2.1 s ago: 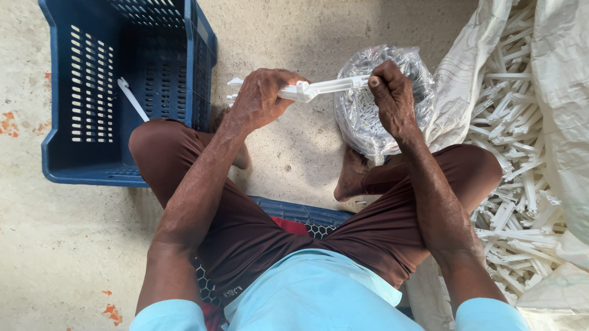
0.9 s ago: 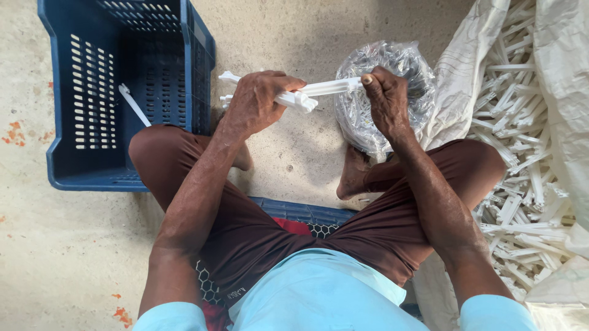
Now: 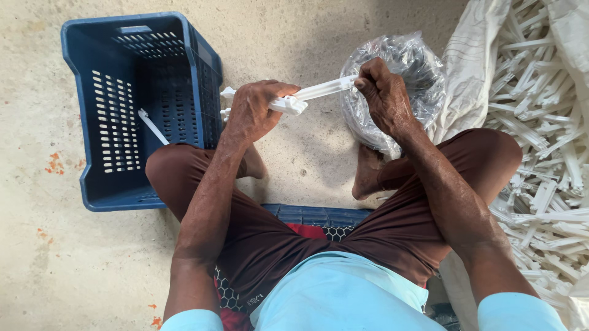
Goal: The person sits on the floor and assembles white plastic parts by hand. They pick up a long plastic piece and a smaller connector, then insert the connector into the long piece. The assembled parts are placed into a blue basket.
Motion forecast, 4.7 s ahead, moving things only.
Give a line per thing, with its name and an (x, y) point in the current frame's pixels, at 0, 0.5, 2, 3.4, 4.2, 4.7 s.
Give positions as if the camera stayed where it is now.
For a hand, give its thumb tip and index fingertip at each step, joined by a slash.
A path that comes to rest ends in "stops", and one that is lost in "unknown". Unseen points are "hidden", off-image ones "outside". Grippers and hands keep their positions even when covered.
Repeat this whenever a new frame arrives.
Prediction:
long white plastic piece: (304, 94) (304, 94) (235, 60) (157, 111) stops
long white plastic piece: (269, 100) (269, 101) (198, 81) (287, 86) (299, 96) (296, 98)
small white connector pin: hidden hidden (375, 89) (370, 72) (362, 73) (358, 79)
left hand: (291, 100)/(297, 91) (292, 101)/(298, 91) (221, 69)/(219, 57) (304, 85)/(302, 63) (318, 102)/(316, 90) (317, 104)/(314, 94)
right hand: (358, 83)/(364, 84) (357, 84)/(365, 87) (372, 65)/(372, 77) (374, 70)/(363, 64) (368, 70)/(367, 66) (360, 79)/(361, 74)

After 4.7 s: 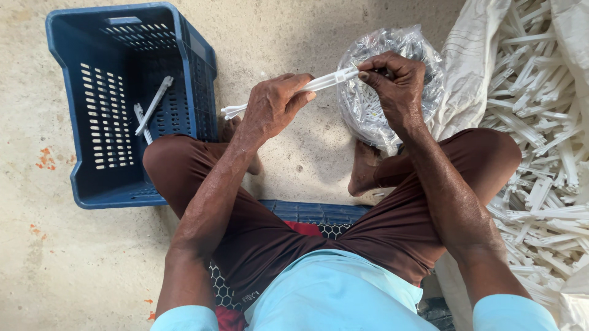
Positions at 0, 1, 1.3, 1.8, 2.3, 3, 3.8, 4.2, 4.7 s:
long white plastic piece: (294, 92) (292, 95) (290, 96) (289, 96) (289, 96) (289, 101) (290, 98) (281, 103) (283, 103)
left hand: (315, 97)/(313, 87) (315, 100)/(311, 92) (316, 101)/(311, 93) (313, 100)/(308, 93) (313, 100)/(308, 94) (312, 105)/(309, 104) (312, 97)/(313, 92) (307, 98)/(300, 106) (312, 99)/(298, 104)
right hand: (359, 72)/(360, 67) (358, 70)/(359, 89) (358, 74)/(363, 89) (360, 77)/(365, 79) (363, 69)/(362, 85) (353, 85)/(359, 87) (347, 83)/(354, 83) (342, 92)/(345, 88) (343, 84)/(349, 93)

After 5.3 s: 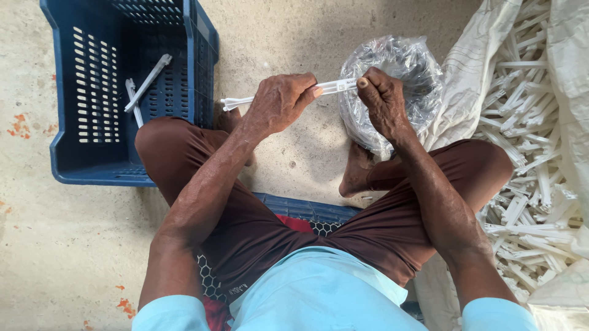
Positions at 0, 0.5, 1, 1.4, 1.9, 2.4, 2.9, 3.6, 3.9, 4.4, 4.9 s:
long white plastic piece: (291, 94) (292, 94) (290, 93) (291, 91) (290, 90) (290, 89) (290, 90) (288, 91) (290, 90) (289, 85) (289, 81)

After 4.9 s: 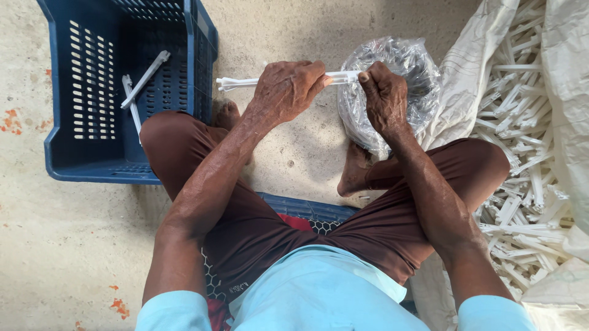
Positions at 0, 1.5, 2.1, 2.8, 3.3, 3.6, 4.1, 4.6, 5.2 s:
long white plastic piece: (289, 81) (179, 92) stops
long white plastic piece: hidden hidden hidden (510, 211) outside (428, 24) (371, 107) (346, 87) (354, 92)
long white plastic piece: hidden hidden hidden (514, 231) outside (380, 161) (351, 90) (333, 81) (336, 84)
small white connector pin: hidden hidden hidden hidden hidden hidden hidden (409, 103) (436, 96)
left hand: (330, 82)/(313, 84) (263, 38)/(253, 11) (256, 72)/(248, 56) (334, 85)/(338, 62) (511, 192)/(533, 78) (427, 83)/(450, 55) (373, 98)/(377, 78) (351, 91)/(350, 87) (357, 95)/(354, 87)
right hand: (360, 74)/(367, 87) outside/(570, 178) (455, 218)/(469, 223) (501, 238)/(507, 244) (572, 172)/outside (351, 139)/(363, 126) (389, 94)/(374, 108) (410, 97)/(407, 86) (448, 89)/(446, 85)

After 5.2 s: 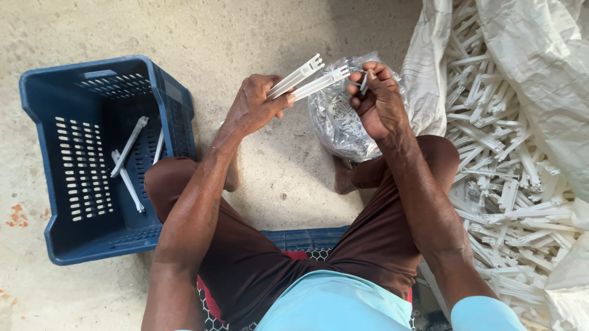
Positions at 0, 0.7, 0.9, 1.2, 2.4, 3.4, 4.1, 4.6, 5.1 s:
long white plastic piece: (293, 96) (288, 103) (287, 106) stops
long white plastic piece: (274, 92) (272, 97) (271, 100) (268, 102) stops
small white connector pin: (364, 82) (350, 82) (348, 86) (346, 92) (346, 76) (343, 84) (342, 88) (343, 87) (341, 92)
left hand: (294, 97)/(293, 92) (294, 105)/(290, 100) (293, 109)/(289, 104) (288, 111)/(284, 103) (289, 110)/(284, 107) (286, 111)/(283, 109) (288, 110)/(283, 107) (287, 107)/(278, 94) (289, 111)/(279, 95)
right hand: (371, 73)/(369, 70) (355, 82)/(358, 77) (348, 89)/(351, 84) (348, 94)/(352, 89) (357, 75)/(356, 71) (348, 85)/(349, 80) (349, 86)/(352, 86) (359, 86)/(351, 91) (350, 85)/(355, 103)

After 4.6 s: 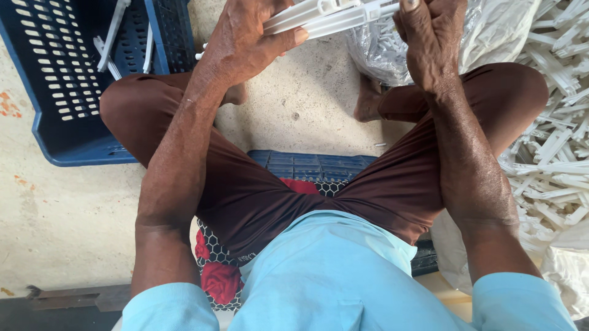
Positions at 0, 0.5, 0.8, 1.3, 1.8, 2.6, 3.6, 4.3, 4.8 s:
small white connector pin: (390, 8) (385, 16) (389, 9) (385, 20) stops
left hand: (302, 33)/(292, 9) (305, 38)/(293, 11) (303, 39)/(297, 4) (302, 40)/(291, 16) (302, 43)/(290, 30) (306, 41)/(292, 22) (305, 40)/(292, 19) (303, 43)/(291, 32) (307, 42)/(292, 26)
right hand: (417, 10)/(400, 16) (403, 6)/(402, 35) (411, 7)/(402, 26) (411, 10)/(398, 27) (402, 17)/(394, 31) (404, 19)/(399, 27) (398, 18)/(396, 26) (394, 15)/(385, 32) (394, 10)/(400, 29)

